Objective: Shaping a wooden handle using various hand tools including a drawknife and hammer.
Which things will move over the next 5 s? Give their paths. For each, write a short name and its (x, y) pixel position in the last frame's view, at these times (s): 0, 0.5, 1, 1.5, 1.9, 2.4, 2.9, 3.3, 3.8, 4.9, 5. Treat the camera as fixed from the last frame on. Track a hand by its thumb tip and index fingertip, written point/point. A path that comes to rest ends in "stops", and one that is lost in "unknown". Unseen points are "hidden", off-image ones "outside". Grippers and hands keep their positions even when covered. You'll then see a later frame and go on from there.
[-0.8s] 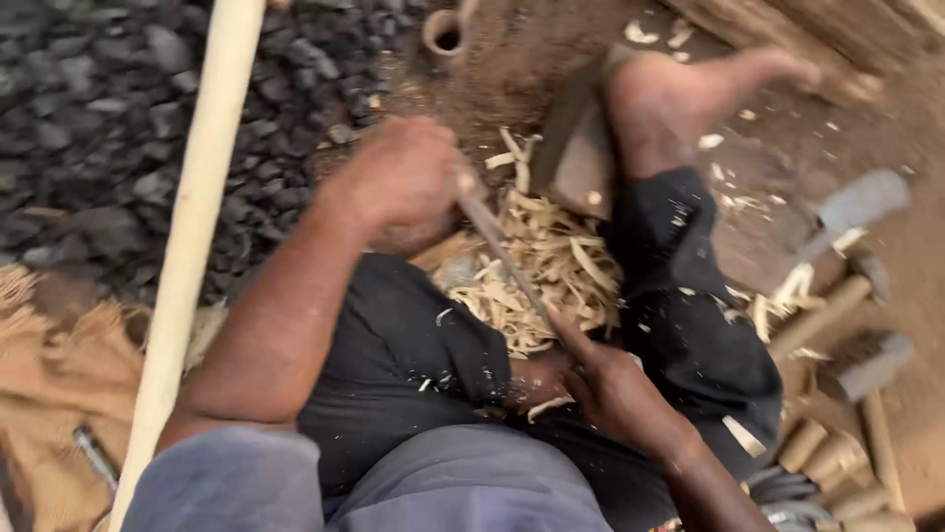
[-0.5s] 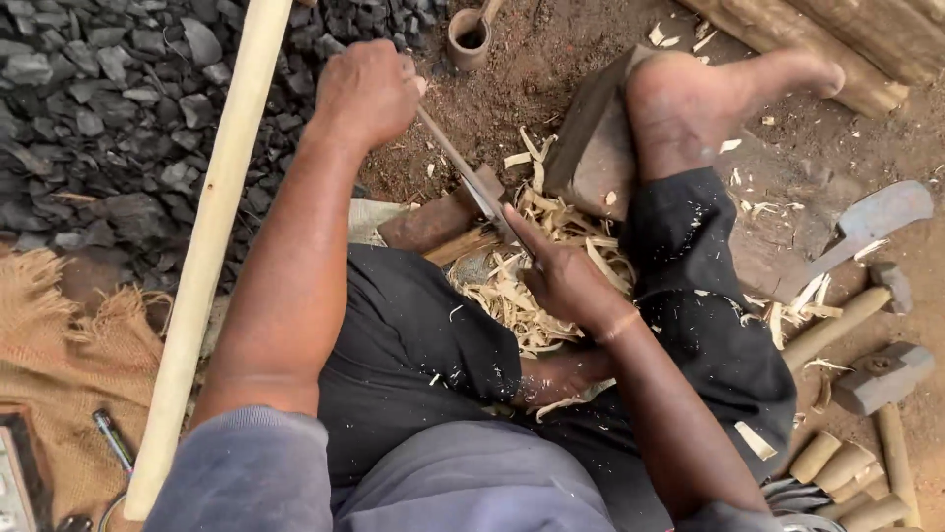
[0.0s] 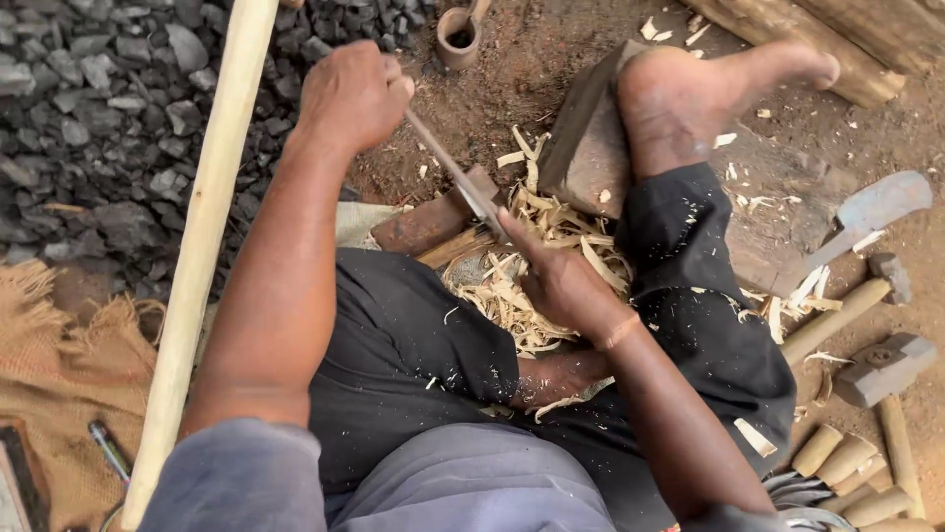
long metal hand file: (455, 173) (443, 176) (449, 191) (448, 192) (433, 166) (423, 159) (433, 170) (445, 185) (449, 177) (438, 191) (483, 245)
left hand: (406, 90)/(396, 105) (405, 105)/(386, 131) (411, 123)/(395, 138) (404, 121)/(392, 132) (381, 98)/(367, 110) (373, 92)/(368, 101) (391, 107)/(378, 116) (402, 124)/(388, 142) (399, 123)/(389, 135) (393, 134)/(376, 145) (422, 174)/(408, 190)
right hand: (531, 291)/(513, 217) (527, 295)/(506, 221) (527, 306)/(507, 229) (535, 314)/(515, 239) (513, 280)/(493, 211) (515, 285)/(491, 210) (518, 286)/(497, 214) (533, 299)/(511, 230) (535, 288)/(510, 217) (528, 299)/(501, 229) (559, 348)/(535, 274)

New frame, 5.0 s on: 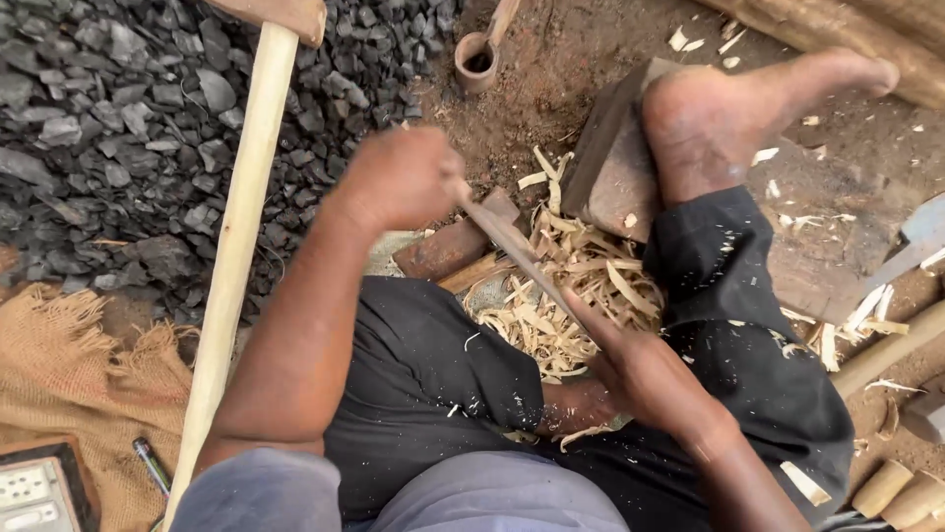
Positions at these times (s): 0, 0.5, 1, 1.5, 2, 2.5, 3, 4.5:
long metal hand file: (517, 253) (514, 252) (513, 265) (527, 278) (531, 277) (534, 281) (532, 280) (506, 236)
left hand: (456, 181)/(442, 197) (454, 176)/(434, 184) (456, 198)/(439, 208) (470, 188)/(449, 196) (474, 191)/(451, 204) (475, 204)/(453, 216) (461, 198)/(449, 205) (455, 170)/(439, 183)
right hand: (594, 360)/(570, 284) (593, 348)/(568, 279) (582, 364)/(562, 292) (586, 373)/(569, 298) (590, 382)/(580, 309) (604, 384)/(581, 308) (600, 380)/(577, 303) (597, 338)/(564, 265)

